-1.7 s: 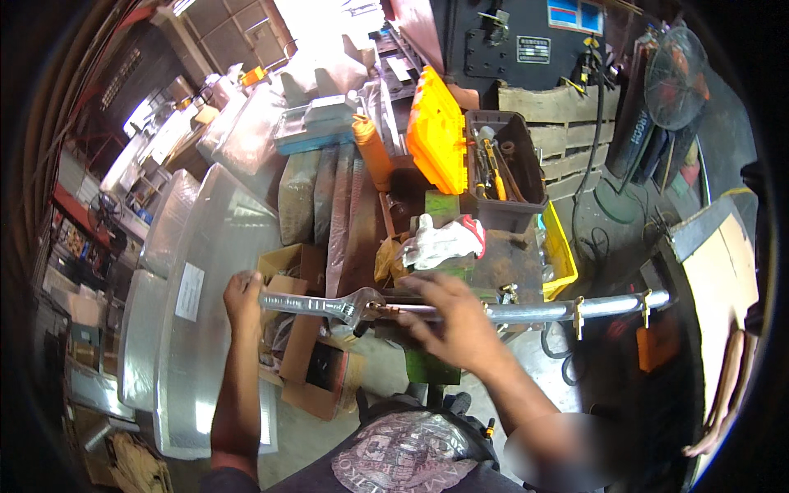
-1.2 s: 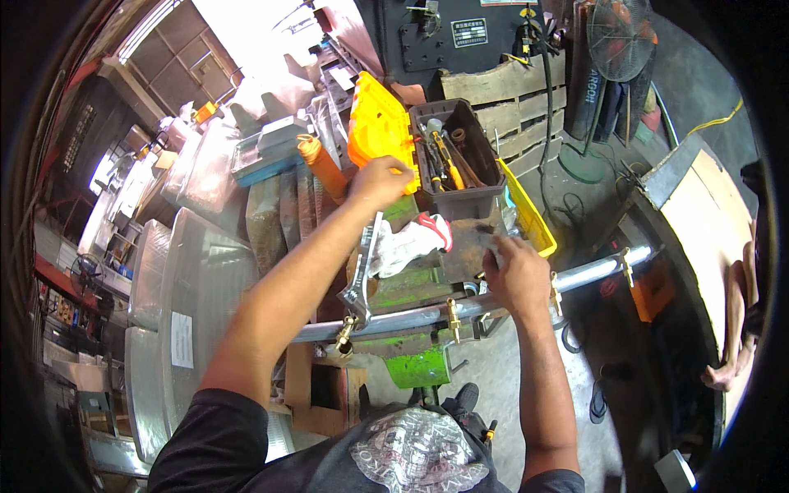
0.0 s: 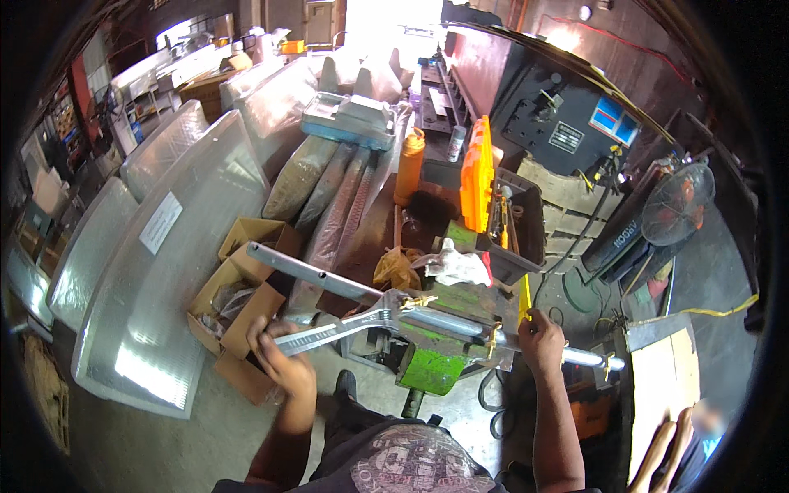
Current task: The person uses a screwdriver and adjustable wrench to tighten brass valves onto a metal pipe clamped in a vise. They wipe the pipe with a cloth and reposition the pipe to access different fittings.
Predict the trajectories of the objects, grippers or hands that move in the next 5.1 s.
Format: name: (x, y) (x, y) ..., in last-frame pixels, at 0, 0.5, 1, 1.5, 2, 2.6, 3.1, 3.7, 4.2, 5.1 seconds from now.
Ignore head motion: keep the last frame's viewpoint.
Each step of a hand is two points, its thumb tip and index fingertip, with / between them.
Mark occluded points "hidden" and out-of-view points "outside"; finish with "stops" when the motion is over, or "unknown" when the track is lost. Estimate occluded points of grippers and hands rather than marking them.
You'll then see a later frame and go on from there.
silver adjustable wrench: (338, 329) (364, 252) (381, 295) (408, 360) (375, 362) (328, 318) (390, 258) (428, 279) (456, 294) (492, 316)
brass valve: (419, 302) (382, 318) (394, 309) (413, 296) (422, 299) (409, 349) (366, 326) (386, 309) (399, 297) (428, 301)
left hand: (265, 334)/(266, 316) (364, 174)/(355, 183) (545, 311)/(532, 296) (422, 452)/(457, 449) (347, 423)/(325, 409) (256, 247)/(247, 240) (442, 196)/(437, 197) (537, 279)/(527, 272) (535, 297)/(531, 286) (555, 335)/(552, 329)
right hand: (527, 324)/(531, 316) (513, 327)/(518, 323) (511, 327)/(521, 325) (522, 326)/(528, 325) (544, 334)/(545, 334) (532, 345)/(530, 337) (512, 332)/(519, 330) (513, 320)/(521, 322) (522, 320)/(528, 322) (533, 329)/(545, 319)

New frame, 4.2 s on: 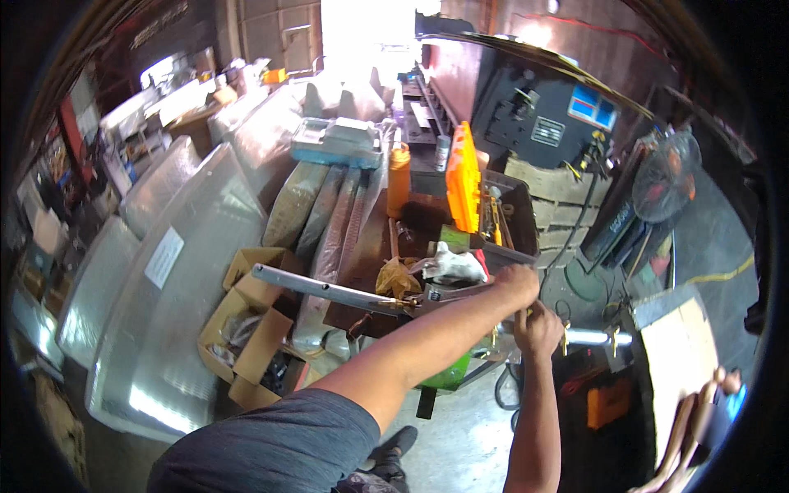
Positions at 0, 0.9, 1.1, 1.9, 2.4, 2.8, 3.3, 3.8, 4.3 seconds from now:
silver adjustable wrench: (456, 293) (493, 309) (477, 314) (409, 363) (394, 372) (374, 372) (352, 362) (329, 332) (348, 329)
brass valve: (402, 303) (433, 304) (423, 293) (428, 303) (403, 298) (380, 302) (380, 309) (383, 324) (420, 349)
left hand: (533, 285)/(528, 276) (557, 318)/(554, 313) (563, 334)/(563, 321) (418, 449)/(428, 443) (401, 429)/(369, 413) (370, 411)/(358, 394) (334, 394)/(331, 378) (285, 336)/(287, 320) (300, 309)/(308, 289)
right hand: (523, 308)/(530, 310) (535, 316)/(546, 305) (536, 311)/(541, 298) (532, 315)/(533, 316) (512, 327)/(515, 322) (498, 343)/(505, 325) (499, 346)/(507, 325) (500, 350)/(509, 328) (508, 336)/(523, 332)

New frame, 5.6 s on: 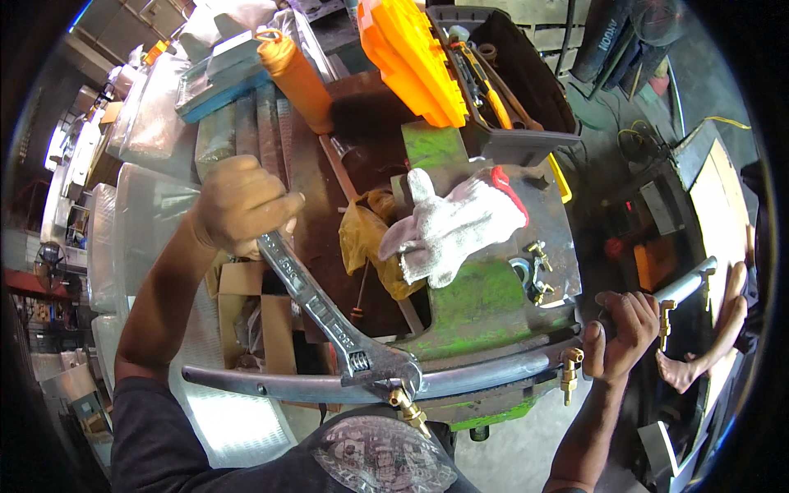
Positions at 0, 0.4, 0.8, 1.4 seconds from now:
silver adjustable wrench: (323, 311) (345, 291) (354, 279) (331, 273)
brass valve: (409, 410) (404, 413) (404, 415) (403, 394)
left hand: (287, 224)/(293, 200) (333, 186)/(341, 166) (345, 184)/(354, 163) (296, 177)/(259, 173)

